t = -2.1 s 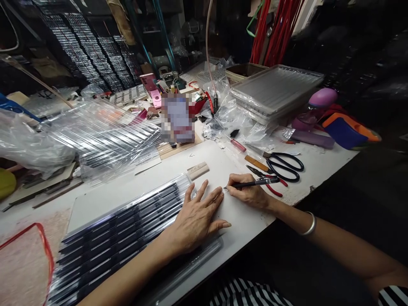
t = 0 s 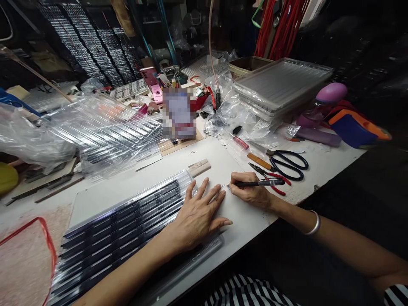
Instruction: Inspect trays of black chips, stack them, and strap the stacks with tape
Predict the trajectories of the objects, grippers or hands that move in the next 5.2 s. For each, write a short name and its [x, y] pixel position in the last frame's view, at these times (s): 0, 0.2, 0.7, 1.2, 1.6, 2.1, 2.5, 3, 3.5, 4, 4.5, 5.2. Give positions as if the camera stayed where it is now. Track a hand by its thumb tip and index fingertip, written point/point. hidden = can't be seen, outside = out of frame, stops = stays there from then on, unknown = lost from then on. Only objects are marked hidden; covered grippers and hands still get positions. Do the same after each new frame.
black pen: [256, 184] [257, 181] [256, 182] [257, 181] [258, 181] [258, 181] [258, 182] [258, 182] [259, 179] [261, 186] [251, 188] [250, 193]
right hand: [232, 184]/[237, 189] [233, 182]/[238, 188] [232, 184]/[237, 189] [232, 183]/[238, 188] [233, 183]/[237, 189] [233, 182]/[238, 189] [234, 183]/[237, 189] [234, 184]/[238, 190] [234, 183]/[238, 189] [230, 184]/[232, 184] [225, 192]/[229, 198] [223, 194]/[229, 201]

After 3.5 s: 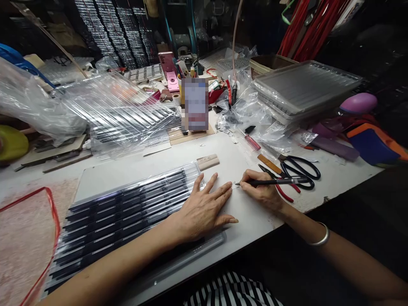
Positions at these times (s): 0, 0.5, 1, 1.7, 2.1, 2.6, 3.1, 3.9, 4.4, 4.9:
black pen: [271, 182] [273, 189] [262, 189] [260, 194] [260, 197] [259, 196] [260, 194] [264, 190] stops
right hand: [243, 182]/[247, 189] [241, 183]/[242, 183] [234, 190]/[238, 196] [231, 191]/[237, 199] [231, 192]/[237, 200] [231, 191]/[236, 200] [232, 191]/[238, 198] stops

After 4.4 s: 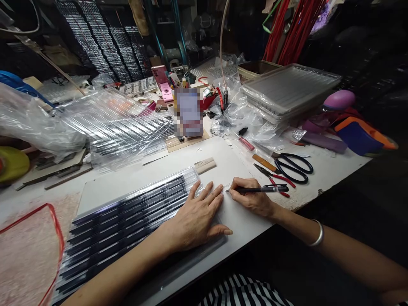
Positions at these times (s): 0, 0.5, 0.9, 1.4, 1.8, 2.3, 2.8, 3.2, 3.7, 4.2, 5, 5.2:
black pen: [258, 190] [258, 189] [258, 189] [262, 187] [260, 187] [260, 188] [265, 179] [260, 174] [263, 182] [261, 184] [253, 156] [240, 148]
right hand: [231, 190]/[236, 196] [231, 190]/[237, 197] [231, 190]/[237, 197] [234, 188]/[240, 194] [234, 188]/[240, 193] [234, 188]/[240, 194] [238, 181]/[243, 187] [238, 179]/[246, 186] [236, 186]/[241, 190] [235, 187]/[242, 193] [236, 170]/[243, 175] [237, 159]/[244, 167]

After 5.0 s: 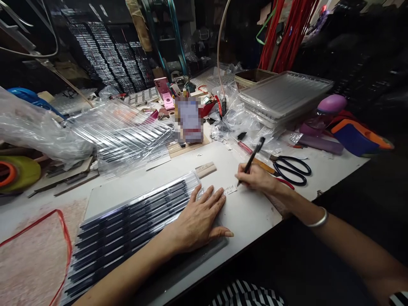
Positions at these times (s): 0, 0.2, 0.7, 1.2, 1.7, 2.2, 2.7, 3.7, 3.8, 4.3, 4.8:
black pen: [251, 160] [239, 153] [236, 147] stops
small white paper label: [230, 190] [230, 190] [231, 189] [201, 166] [218, 183] [215, 178] [208, 191] [195, 216] [194, 215] [192, 219] [192, 218]
clear tray of black chips: [145, 237] [145, 237] [147, 242] [156, 235] [164, 239] [163, 239] [169, 235] [158, 245] stops
clear ribbed plastic lid: [145, 234] [145, 234] [149, 238] [158, 230] [166, 235] [165, 234] [172, 228] [142, 211] [147, 214] [161, 216] [164, 220]
left hand: [232, 237]/[228, 198] [233, 237]/[228, 198] [195, 252]/[196, 208] outside/[79, 284] [137, 305]/[112, 266] outside/[108, 269] outside/[105, 272] outside/[76, 279] outside/[77, 278] outside/[85, 274] outside/[88, 273]
right hand: [235, 173]/[242, 178] [236, 162]/[243, 170] [238, 187]/[241, 191] [204, 174]/[212, 174] [222, 189]/[229, 191] [220, 183]/[226, 186] unknown

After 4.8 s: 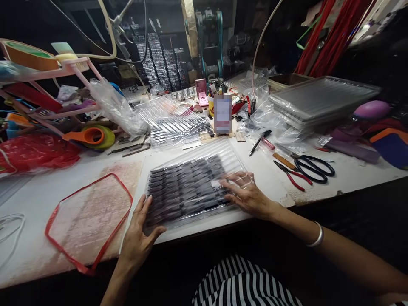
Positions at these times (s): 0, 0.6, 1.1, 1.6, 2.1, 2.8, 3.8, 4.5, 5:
small white paper label: [216, 183] [216, 183] [249, 219] [293, 265] outside outside outside stops
clear tray of black chips: [193, 193] [195, 190] [200, 196] [253, 227] [344, 252] [401, 256] [393, 248] stops
clear ribbed plastic lid: [194, 183] [195, 188] [200, 194] [255, 226] [349, 252] [407, 256] [397, 247] stops
left hand: [165, 223]/[151, 196] [159, 187]/[154, 180] [168, 184]/[166, 174] [222, 184]/[220, 173] [344, 263]/[315, 247] [379, 230]/[351, 215] [388, 228]/[362, 210] [339, 241]/[330, 229] [364, 275]/[351, 261]
right hand: [227, 193]/[220, 182] [231, 170]/[225, 162] [245, 190]/[238, 177] [330, 273]/[313, 256] outside outside outside [339, 249]/[325, 242] outside

